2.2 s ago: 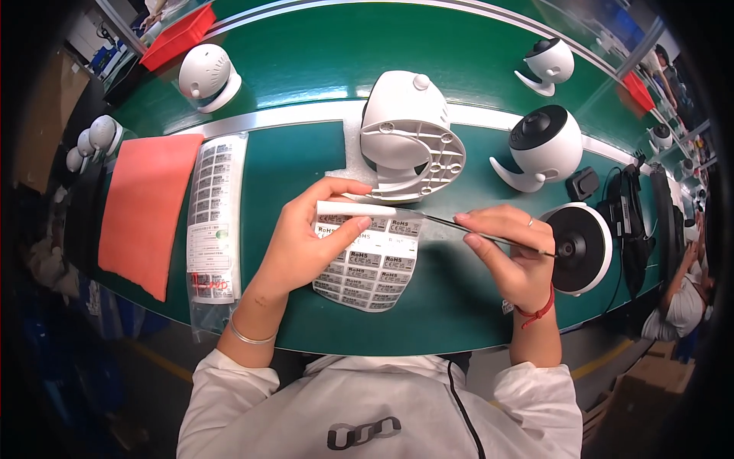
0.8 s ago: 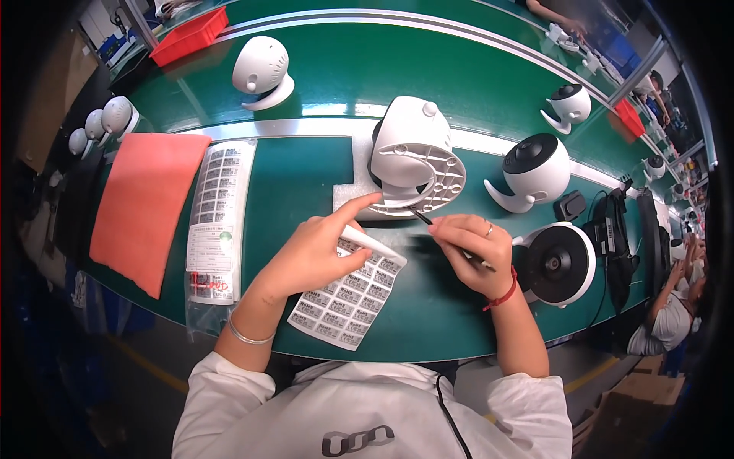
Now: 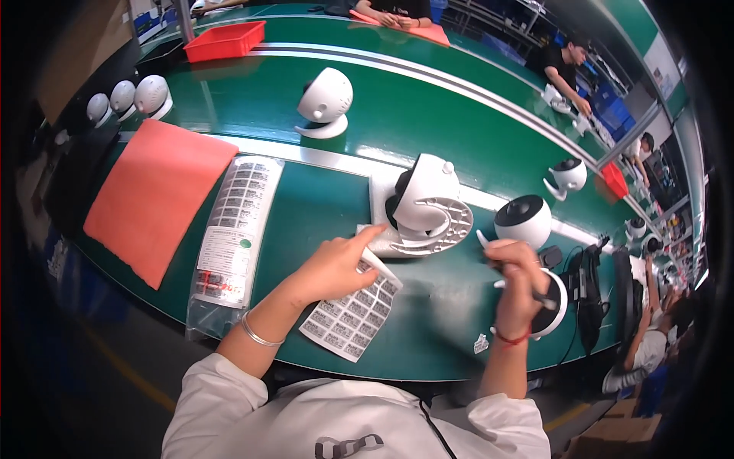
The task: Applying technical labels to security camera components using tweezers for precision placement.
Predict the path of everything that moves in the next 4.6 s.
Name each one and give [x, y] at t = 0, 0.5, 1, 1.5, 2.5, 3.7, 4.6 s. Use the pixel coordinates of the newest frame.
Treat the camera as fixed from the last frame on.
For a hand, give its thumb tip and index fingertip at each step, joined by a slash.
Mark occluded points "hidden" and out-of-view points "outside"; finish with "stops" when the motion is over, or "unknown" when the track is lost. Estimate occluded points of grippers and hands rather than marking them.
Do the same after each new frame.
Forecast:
sheet of RoHS labels: [351, 310] [353, 312] [358, 318] [363, 318] [350, 295] [346, 305] [378, 288]
black tweezers: [530, 291] [469, 179] [472, 155] [452, 131] [410, 128] [465, 187] [444, 285]
white round security camera: [429, 204] [420, 202] [426, 160] [481, 119] [563, 174] stops
white round security camera: [326, 101] [326, 101] [326, 101] [326, 101] [406, 101] [407, 197] [420, 193]
left hand: [375, 275]/[383, 227] [378, 280]/[390, 229] [381, 286]/[390, 228] [383, 285]/[394, 229] [368, 259]/[379, 215] [374, 273]/[382, 240] [387, 246]/[377, 246]
right hand: [504, 269]/[493, 254] [458, 188]/[462, 184] [458, 171]/[471, 161] [462, 130]/[463, 135] [428, 130]/[432, 127] [445, 208]/[450, 190] [412, 272]/[428, 243]

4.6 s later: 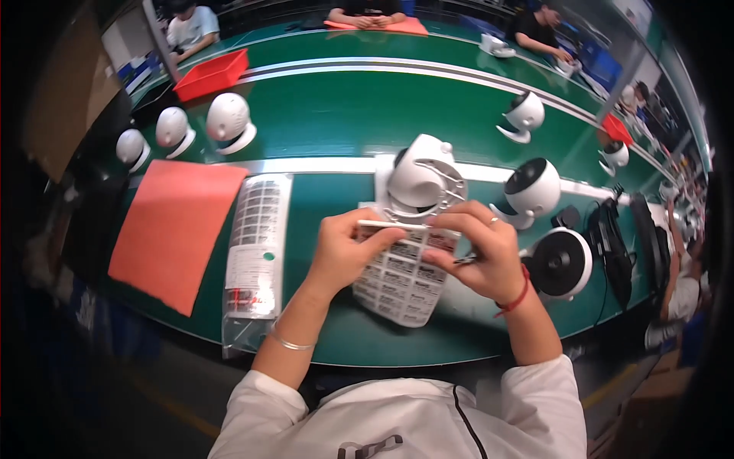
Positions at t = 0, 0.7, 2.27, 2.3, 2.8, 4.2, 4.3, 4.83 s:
sheet of RoHS labels: [401, 275] [415, 269] [422, 281] [423, 281] [404, 283] [377, 288] stops
black tweezers: [464, 259] [476, 250] [488, 245] [488, 244] [491, 250] [445, 257] [445, 257] [461, 243]
left hand: [403, 233]/[393, 235] [415, 255]/[409, 221] [418, 250]/[415, 214] [418, 252]/[415, 219] [412, 251]/[413, 243] [380, 250]/[383, 204] [380, 251]/[383, 204] [383, 255]/[386, 210]
right hand: [431, 253]/[441, 222] [451, 247]/[454, 241] [472, 249]/[466, 236] [473, 250]/[467, 236] [473, 255]/[469, 238] [444, 255]/[429, 239] [443, 256]/[429, 240] [441, 242]/[440, 231]

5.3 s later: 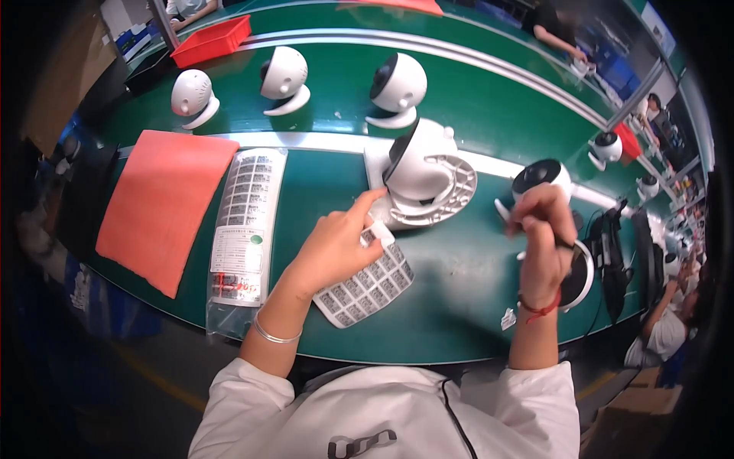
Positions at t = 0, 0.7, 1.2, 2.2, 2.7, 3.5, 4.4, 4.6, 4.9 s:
sheet of RoHS labels: [365, 282] [366, 296] [362, 290] [374, 248] [372, 256] [379, 263] [361, 276] [359, 280] [361, 284]
black tweezers: [553, 236] [481, 102] [476, 124] [435, 241] [490, 249] [495, 283] [433, 239] [424, 234] [422, 233]
white round security camera: [428, 172] [501, 84] [542, 116] stops
white round security camera: [397, 88] [397, 88] [434, 92] [410, 142] stops
left hand: [377, 244]/[383, 192] [384, 256]/[392, 204] [379, 250]/[384, 198] [354, 194]/[343, 212] [378, 229]/[379, 221] [387, 239]/[378, 208] [373, 242]/[363, 181] [372, 246]/[359, 187] [374, 250]/[360, 192]
right hand: [517, 218]/[506, 198] [489, 102]/[494, 107] [447, 137]/[446, 131] [407, 233]/[414, 215] [475, 223]/[462, 235] [450, 279]/[462, 257] [420, 224]/[411, 211] [416, 220]/[407, 205] [413, 217]/[405, 203]

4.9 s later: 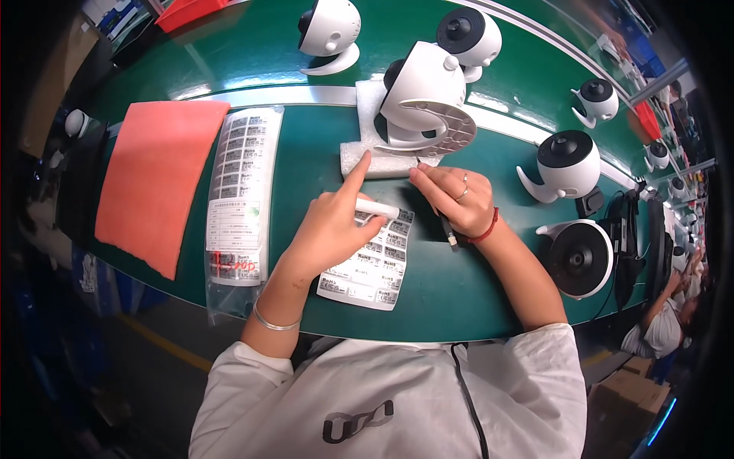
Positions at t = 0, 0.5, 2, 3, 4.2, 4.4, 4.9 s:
sheet of RoHS labels: [367, 259] [366, 259] [368, 298] [359, 275] [338, 305] [337, 307] [336, 276]
black tweezers: [437, 205] [451, 199] hidden hidden [398, 55] [420, 76] [422, 138]
white round security camera: [428, 99] [428, 99] [304, 26] [352, 11] stops
white round security camera: [469, 39] [469, 39] [469, 39] [469, 39] [374, 130] [371, 133] [391, 98]
left hand: [381, 221]/[366, 155] [382, 221]/[364, 154] [399, 262]/[415, 231] [385, 243]/[389, 199] [350, 271]/[308, 200] [347, 280]/[322, 219] [342, 236]/[316, 173]
right hand: [426, 185]/[419, 171] [422, 174]/[425, 164] [342, 57]/[341, 31] [536, 151]/[531, 65] [399, 125]/[390, 87] [375, 90]/[394, 95] [389, 75]/[394, 68]

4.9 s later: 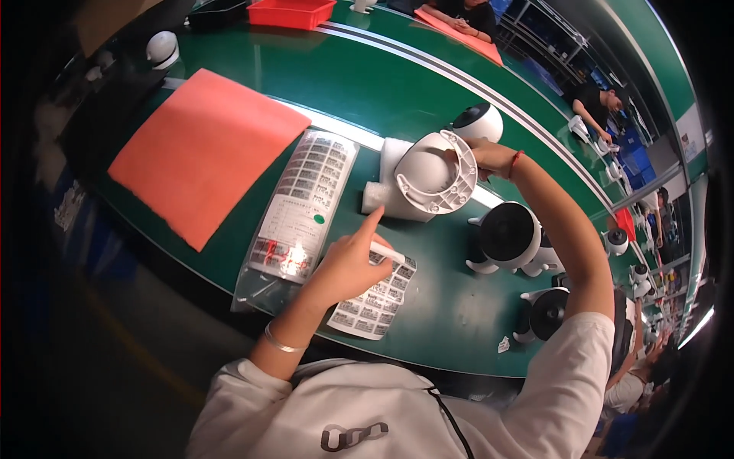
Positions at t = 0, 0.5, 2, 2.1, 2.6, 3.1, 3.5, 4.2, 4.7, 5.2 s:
sheet of RoHS labels: [372, 296] [409, 289] [392, 253] [391, 254] [398, 256] [387, 257] [390, 255] [381, 258] [381, 256] [380, 263]
black tweezers: [476, 205] [476, 269] [468, 317] [471, 318] [485, 271] [472, 259] [471, 279] [448, 249] [441, 249] [432, 249]
left hand: [388, 263]/[380, 209] [409, 258]/[404, 249] [390, 243]/[381, 210] [389, 242]/[380, 210] [399, 246]/[395, 205] [386, 244]/[387, 183] [389, 242]/[382, 181] [378, 250]/[378, 184] [380, 250]/[380, 185] [386, 249]/[385, 186]
right hand: [449, 155]/[445, 150] [453, 264]/[456, 239] [442, 311]/[453, 301] [446, 321]/[456, 302] [455, 268]/[465, 247] [463, 266]/[470, 252] [440, 273]/[451, 254] [427, 242]/[438, 223] [421, 242]/[430, 225] [416, 231]/[422, 218]

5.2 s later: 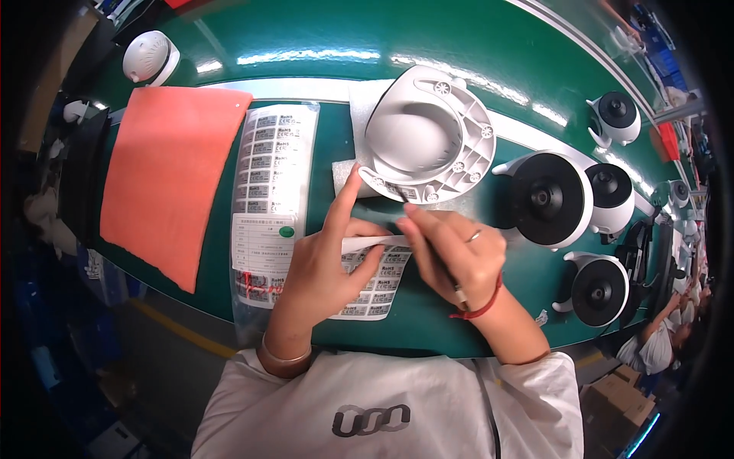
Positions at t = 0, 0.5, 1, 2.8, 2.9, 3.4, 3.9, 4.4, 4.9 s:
sheet of RoHS labels: [369, 279] [366, 285] [374, 278] [387, 277] [379, 280] [419, 308] [452, 293] [436, 281] [438, 273]
black tweezers: [436, 252] [524, 70] hidden [513, 78] [511, 57] [504, 304] [540, 296] [530, 301] [527, 284]
white round security camera: [425, 135] [425, 135] outside [612, 117] stops
white round security camera: [547, 200] [547, 200] [547, 200] [480, 139] [471, 138] [479, 158] stops
left hand: [379, 247]/[354, 168] [385, 246]/[361, 174] [385, 235]/[376, 180] [394, 240]/[399, 189] [393, 240]/[394, 193] [414, 260]/[403, 259] [441, 272]/[442, 256] [422, 249]/[427, 239] [428, 251]/[433, 221]
right hand: [412, 224]/[415, 210] [506, 91]/[493, 72] [460, 8]/[473, 8] [496, 122]/[472, 98] [481, 86]/[476, 75] [449, 301]/[450, 269] [537, 266]/[515, 256] [518, 297]/[523, 279] [512, 288]/[514, 267]

